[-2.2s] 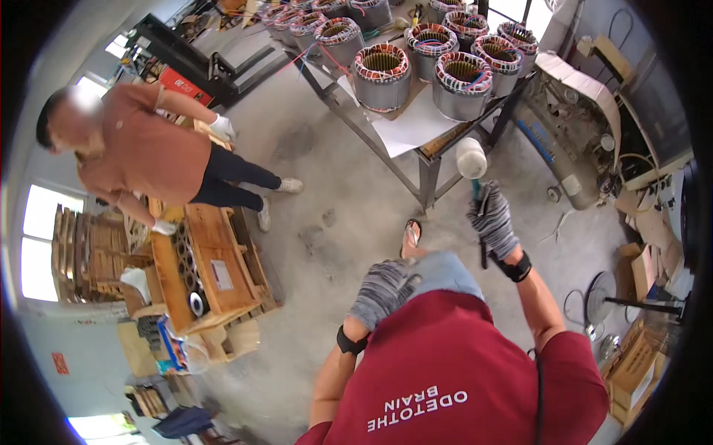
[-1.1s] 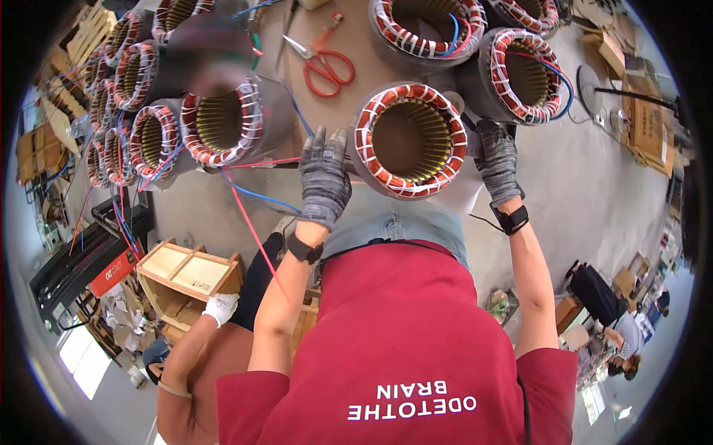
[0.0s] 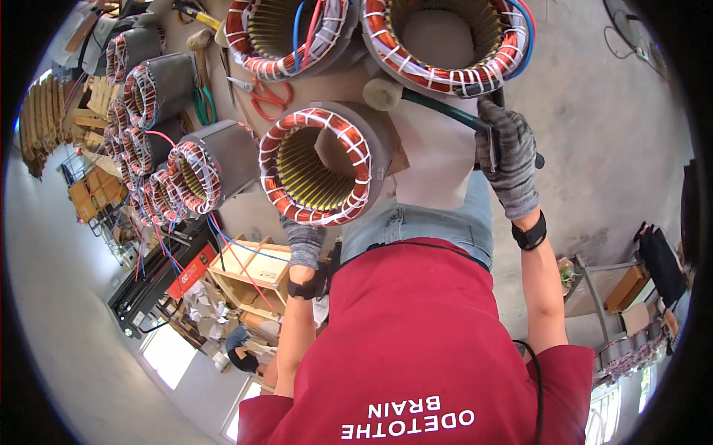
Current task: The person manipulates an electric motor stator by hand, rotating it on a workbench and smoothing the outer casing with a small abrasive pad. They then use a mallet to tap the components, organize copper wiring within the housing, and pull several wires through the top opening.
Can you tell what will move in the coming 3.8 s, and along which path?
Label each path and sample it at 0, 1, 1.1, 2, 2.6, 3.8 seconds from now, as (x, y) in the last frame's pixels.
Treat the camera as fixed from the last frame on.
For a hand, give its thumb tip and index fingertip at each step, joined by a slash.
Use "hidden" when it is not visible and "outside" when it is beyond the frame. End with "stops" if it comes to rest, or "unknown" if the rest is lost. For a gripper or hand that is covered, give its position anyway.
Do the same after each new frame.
copper-wound motor stator: (325, 159) (333, 159) (339, 161) (361, 173) (311, 167) (259, 178)
white mallet with green handle: (440, 109) (456, 108) stops
small gray abrasive pad: (486, 147) (470, 180) (420, 209) (461, 243) (445, 191) (292, 156)
left hand: (317, 204)/(302, 186) (308, 163)/(310, 150) (317, 160)/(317, 146) (331, 152)/(323, 139) (281, 164)/(302, 172) (286, 175)/(271, 160)
right hand: (481, 134)/(482, 109) (437, 164)/(433, 149) (382, 197)/(373, 177) (419, 233)/(424, 206) (412, 188)/(408, 183) (300, 163)/(294, 151)

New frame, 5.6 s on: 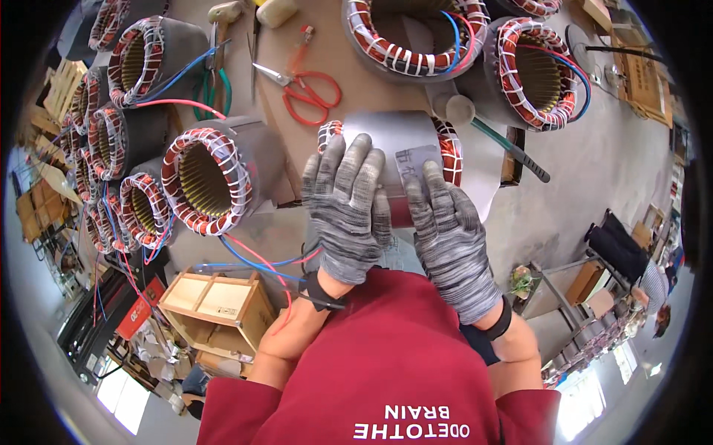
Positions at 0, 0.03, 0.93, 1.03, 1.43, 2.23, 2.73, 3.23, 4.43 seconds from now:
small gray abrasive pad: (418, 165) (415, 163) (404, 155) (415, 174) (402, 134) (445, 194) (427, 155) (427, 132) (429, 181)
left hand: (380, 191)/(378, 150) (380, 190)/(376, 149) (376, 181)/(373, 149) (380, 179)/(376, 149) (372, 179)/(372, 146) (386, 192)/(403, 175) (384, 194)/(396, 178) stops
right hand: (419, 236)/(415, 181) (422, 232)/(414, 180) (420, 201)/(416, 154) (426, 204)/(420, 160) (418, 181)/(410, 132) (465, 210)/(470, 182) (436, 167)/(444, 162) (422, 156)/(430, 149) (440, 172)/(441, 172)

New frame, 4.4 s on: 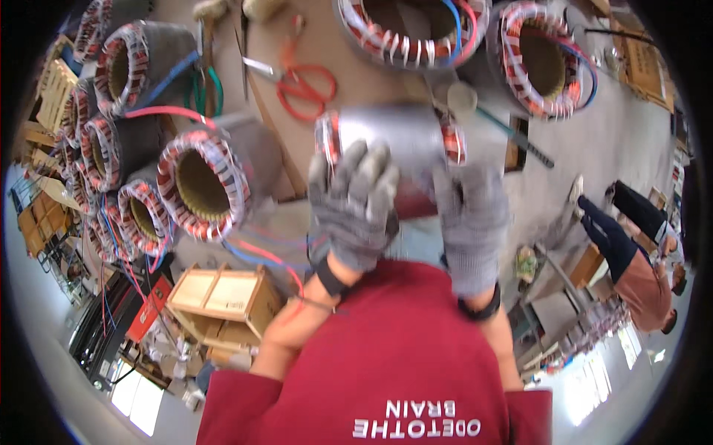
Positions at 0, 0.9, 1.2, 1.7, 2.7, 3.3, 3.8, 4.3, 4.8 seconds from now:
copper-wound motor stator: (390, 154) (393, 165) (393, 174) (388, 154) (385, 162) (385, 161) (394, 161) (389, 170) (387, 154)
small gray abrasive pad: (431, 178) (423, 189) (426, 197) (394, 180) (350, 167) (371, 159) (488, 208) (483, 196) (469, 212)
left hand: (387, 193)/(396, 177) (379, 212)/(357, 182) (385, 217)/(359, 181) (390, 211)/(365, 178) (390, 225)/(371, 176) (387, 213)/(365, 177) (372, 215)/(351, 182) (334, 193)/(336, 189) (337, 217)/(337, 204)
right hand: (443, 169)/(444, 168) (435, 168)/(445, 168) (432, 175)/(444, 172) (403, 164)/(416, 166) (359, 179)/(374, 180) (378, 157)/(396, 159) (485, 195)/(487, 196) (489, 175)/(472, 167) (474, 185)/(466, 191)

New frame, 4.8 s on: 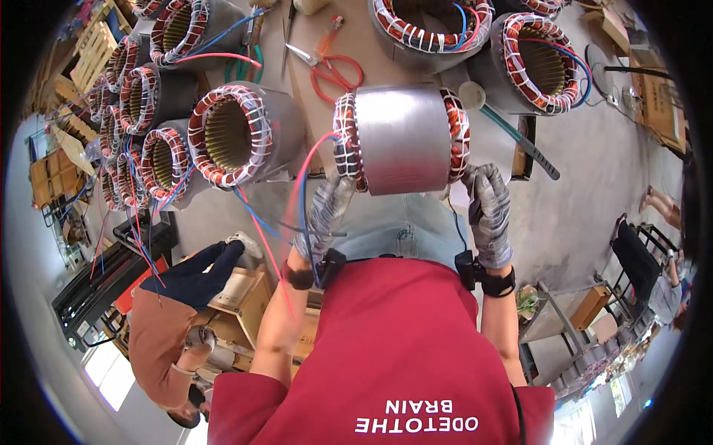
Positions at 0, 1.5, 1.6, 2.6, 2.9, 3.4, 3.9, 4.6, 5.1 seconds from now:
copper-wound motor stator: (401, 140) (403, 156) (404, 153) (416, 143) (415, 139) (416, 119) (407, 117) (402, 130) (401, 150)
small gray abrasive pad: (475, 202) (474, 186) (474, 183) hidden hidden hidden hidden (502, 195) (465, 214)
left hand: (347, 196)/(349, 186) (351, 147)/(362, 166) (347, 142)/(362, 161) (374, 184)/(376, 150) (372, 146)/(373, 136) (390, 107)/(384, 96) (360, 109)/(365, 112) (348, 147)/(351, 145) (374, 172)/(343, 138)
right hand: (479, 175)/(472, 183) (484, 175)/(476, 179) (485, 174)/(477, 177) (482, 181)/(481, 176) (501, 155)/(493, 158) (480, 124)/(480, 109) (474, 109)/(471, 93) (505, 177)/(495, 165) (464, 200)/(456, 191)

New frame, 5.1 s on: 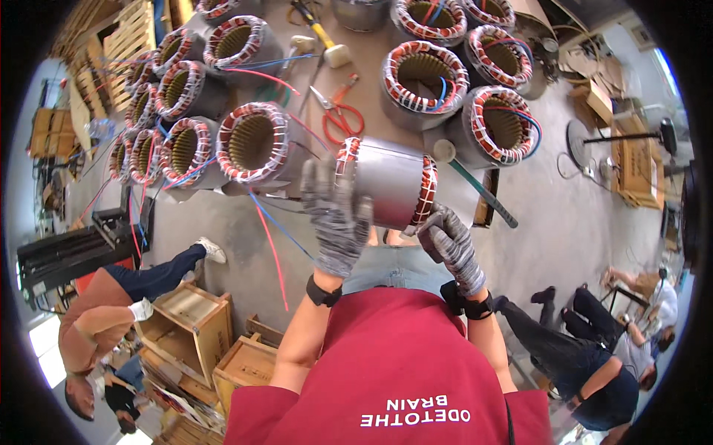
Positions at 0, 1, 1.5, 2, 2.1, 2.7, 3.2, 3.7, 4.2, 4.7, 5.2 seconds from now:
copper-wound motor stator: (387, 184) (375, 184) (393, 176) (394, 170) (394, 170) (394, 170) (394, 170) (394, 170) hidden hidden hidden
copper-wound motor stator: (495, 127) (495, 127) (495, 127) (488, 127) (489, 128) (496, 124) (492, 127) (526, 126) (516, 126) (497, 126) (497, 126)
white mallet with green handle: (470, 180) (482, 207) (534, 196) (544, 153) (545, 143) (540, 117) (536, 122) (512, 52) (470, 42) (483, 47) (497, 55)
small gray abrasive pad: (432, 243) (511, 216) hidden hidden hidden hidden hidden hidden (503, 65) (516, 77) hidden
left hand: (364, 196)/(346, 162) (399, 187)/(380, 163) (440, 181)/(422, 157) (521, 161)/(517, 140) (524, 165)/(520, 144) (522, 191)/(513, 188) (510, 171)/(505, 162) (539, 113)/(527, 109) (537, 88)/(528, 84) (473, 153)/(459, 134) (455, 157)/(441, 137)
right hand: (433, 230)/(427, 224) (510, 217)/(512, 215) (543, 213)/(547, 208) (544, 182)/(551, 180) (546, 174)/(553, 173) (548, 147)/(552, 144) (547, 152)/(549, 147) (533, 93)/(532, 74) (498, 64)/(491, 43) (523, 63)/(516, 49) (557, 85)/(563, 69)

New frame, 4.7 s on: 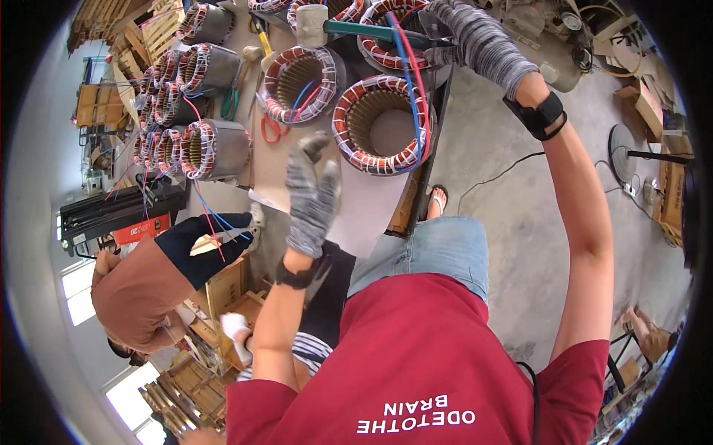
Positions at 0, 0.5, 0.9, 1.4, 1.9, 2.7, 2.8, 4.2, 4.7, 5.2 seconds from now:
copper-wound motor stator: (383, 125) (383, 125) (383, 125) (383, 125) (380, 135) (346, 175) (345, 176) (352, 185) (341, 190) (348, 187)
white mallet with green handle: (362, 30) (380, 34) stops
small gray abrasive pad: (441, 55) hidden hidden hidden hidden hidden hidden hidden hidden (436, 192)
left hand: (334, 161)/(322, 141) (342, 161)/(331, 140) (341, 170)/(330, 146) (341, 175)/(348, 149) (379, 194)/(380, 167) (321, 215)/(326, 202) (322, 217)/(326, 205) (327, 237)/(340, 223) (314, 245)/(325, 227) (311, 227)/(330, 216)
right hand: (451, 33)/(437, 16) (504, 56)/(510, 30) (484, 141)/(479, 143) (476, 140)/(474, 132) (437, 141)/(437, 129) (398, 185)/(395, 166) (402, 177)/(405, 156) (415, 193)/(415, 185) (403, 184)/(409, 183) (413, 197)/(417, 193)

